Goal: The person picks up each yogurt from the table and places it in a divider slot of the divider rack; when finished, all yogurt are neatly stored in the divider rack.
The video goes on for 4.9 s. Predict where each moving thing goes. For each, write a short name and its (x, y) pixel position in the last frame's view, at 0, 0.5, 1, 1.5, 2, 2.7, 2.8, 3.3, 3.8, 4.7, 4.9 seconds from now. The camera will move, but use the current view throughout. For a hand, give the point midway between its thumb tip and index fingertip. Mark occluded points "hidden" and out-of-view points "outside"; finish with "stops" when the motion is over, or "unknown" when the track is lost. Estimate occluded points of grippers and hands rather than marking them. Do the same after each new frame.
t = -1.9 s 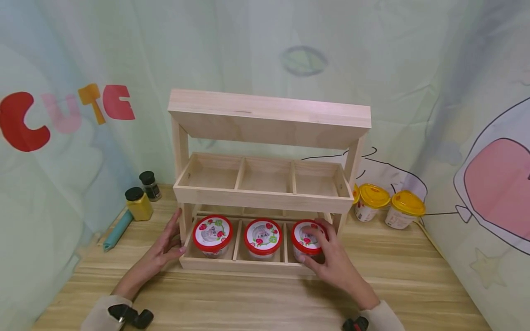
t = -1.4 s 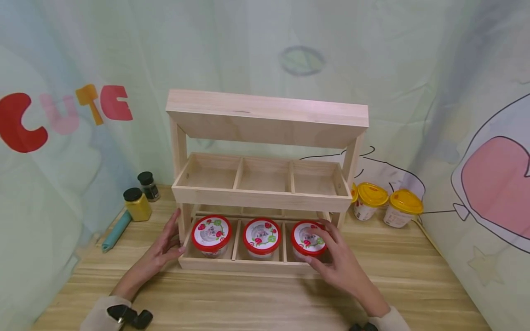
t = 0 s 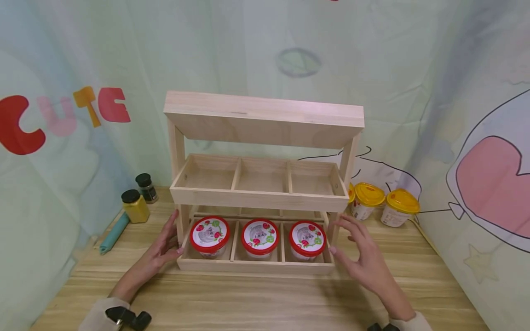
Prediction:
right hand: (322, 234) (331, 224) (335, 215) (335, 211) (337, 208) (334, 206) (333, 204) (330, 199) (327, 196) (326, 193) (328, 191)

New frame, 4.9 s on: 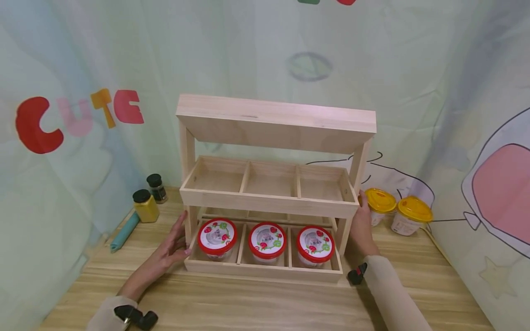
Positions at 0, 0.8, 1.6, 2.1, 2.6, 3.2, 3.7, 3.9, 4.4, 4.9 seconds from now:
yellow-lidded yogurt cup with peach print: hidden (364, 199) (374, 197) (385, 193) (391, 189) (389, 180) (368, 175) (360, 173) (342, 171) (323, 168)
right hand: (336, 195) (348, 196) (365, 192) (379, 187) (388, 182) (387, 173) (366, 170) (358, 169) (340, 166) (320, 164)

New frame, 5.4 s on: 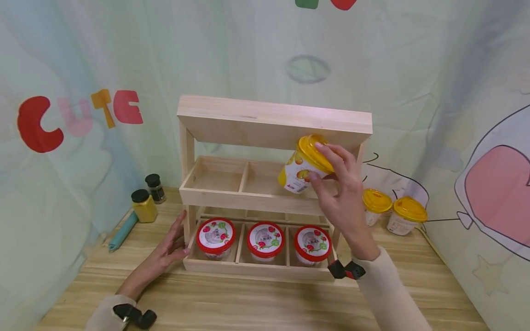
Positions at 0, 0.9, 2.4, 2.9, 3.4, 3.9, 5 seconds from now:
yellow-lidded yogurt cup with peach print: (306, 165) (272, 164) (217, 165) (212, 168) stops
right hand: (303, 162) (266, 163) (210, 166) (204, 170) (222, 169) (268, 173) (337, 175)

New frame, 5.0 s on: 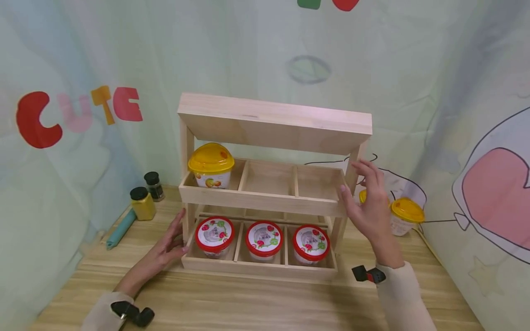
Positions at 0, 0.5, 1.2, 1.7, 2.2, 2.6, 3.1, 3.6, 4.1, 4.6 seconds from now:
yellow-lidded yogurt cup with strawberry print: (364, 200) (364, 200) (364, 200) (364, 200) (371, 205) (372, 204) (372, 203) (375, 204) (380, 195) (385, 192)
right hand: (336, 175) (356, 177) (359, 190) (356, 197) (351, 202) (352, 204) (355, 205) (363, 203) (368, 196) (378, 192)

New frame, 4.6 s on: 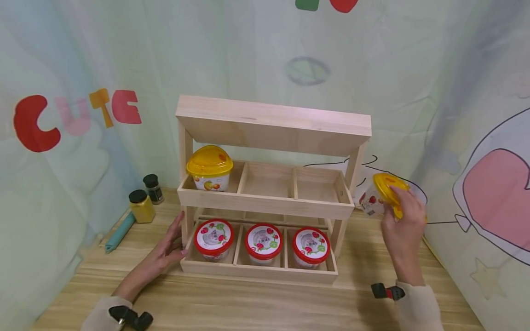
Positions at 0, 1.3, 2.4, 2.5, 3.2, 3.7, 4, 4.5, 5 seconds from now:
yellow-lidded yogurt cup with strawberry print: (383, 195) (380, 178) (317, 170) (313, 169) (289, 170) (275, 172) stops
right hand: (378, 194) (382, 182) (318, 174) (312, 173) (285, 174) (268, 175) (265, 174) (279, 172) (312, 172)

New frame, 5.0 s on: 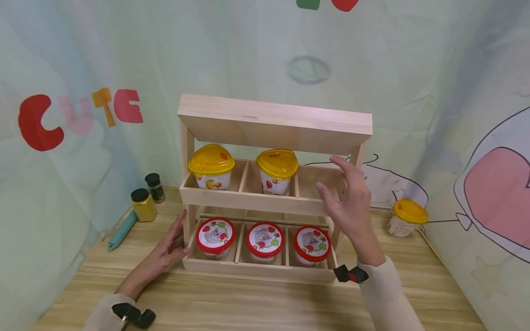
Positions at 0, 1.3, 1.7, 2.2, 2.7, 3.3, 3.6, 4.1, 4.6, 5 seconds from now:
yellow-lidded white yogurt cup: (407, 218) (407, 218) (407, 218) (407, 218) (407, 218) (407, 218) (404, 216) (404, 216) (405, 216) (409, 199)
right hand: (313, 171) (374, 189) (379, 194) (377, 200) (381, 203) (387, 209) (389, 207) (391, 209) (392, 210) (392, 195)

